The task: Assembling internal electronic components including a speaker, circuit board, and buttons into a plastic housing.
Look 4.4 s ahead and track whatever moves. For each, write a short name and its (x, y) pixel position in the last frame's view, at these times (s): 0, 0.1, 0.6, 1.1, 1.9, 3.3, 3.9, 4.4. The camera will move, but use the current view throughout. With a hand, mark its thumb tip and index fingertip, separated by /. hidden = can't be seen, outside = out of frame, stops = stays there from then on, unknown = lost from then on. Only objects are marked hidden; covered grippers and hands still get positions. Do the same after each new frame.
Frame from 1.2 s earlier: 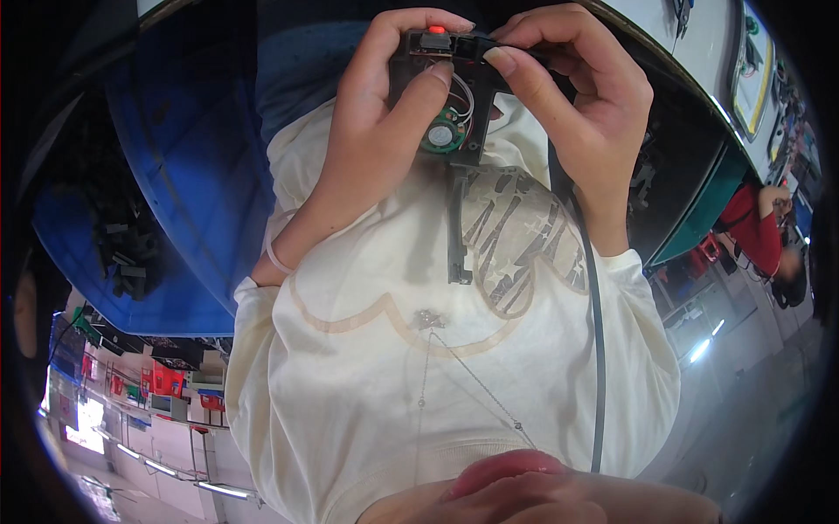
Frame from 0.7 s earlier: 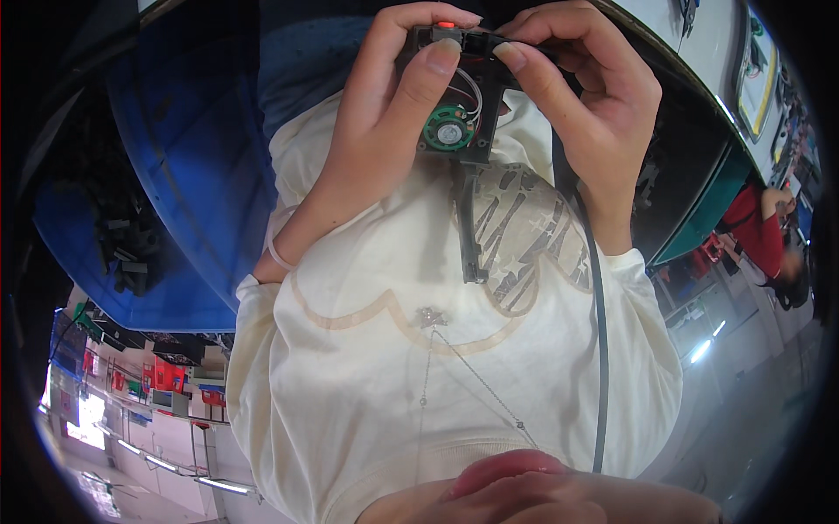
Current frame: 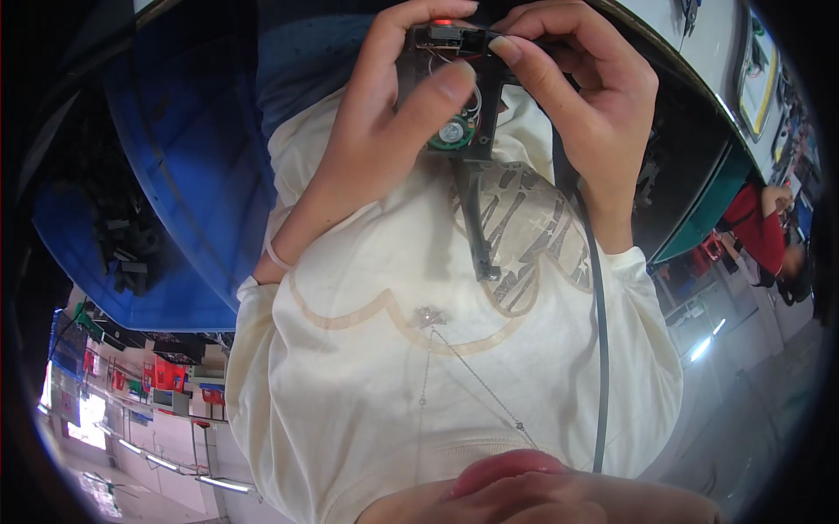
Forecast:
black plastic toy gun housing with orange button: (464, 84) (462, 83) (456, 82) (461, 77) (453, 74) (474, 10) outside outside
small round green speaker: (451, 131) (450, 118) (448, 124) (455, 126) (452, 117) (452, 61) outside outside
left hand: (449, 74)/(436, 3) (466, 110)/(438, 2) (479, 158)/outside (449, 142)/outside (425, 152)/outside (470, 80)/outside outside outside
right hand: (495, 39)/(512, 37) (501, 42)/(516, 37) (497, 50)/(516, 27) (515, 100)/(509, 77) (483, 141)/(468, 116) (519, 20)/outside outside unknown

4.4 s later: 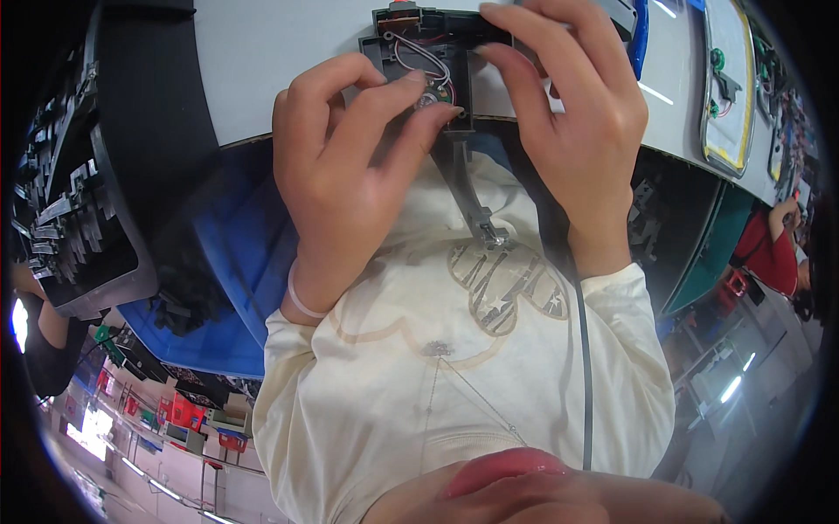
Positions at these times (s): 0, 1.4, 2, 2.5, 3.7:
black plastic toy gun housing with orange button: (430, 60) (459, 50) (446, 45) (417, 52) (455, 130)
small round green speaker: (431, 96) (438, 71) (439, 66) hidden hidden
dark gray plastic housing cover: (613, 13) (562, 32) (588, 17) (474, 54) (440, 61)
left hand: (430, 114)/(418, 84) (448, 83)/(413, 70) (443, 84)/(415, 66) (440, 120)/(422, 63) (448, 113)/outside
right hand: (490, 46)/(501, 11) outside (580, 71)/outside (484, 122)/outside (480, 95)/(440, 15)

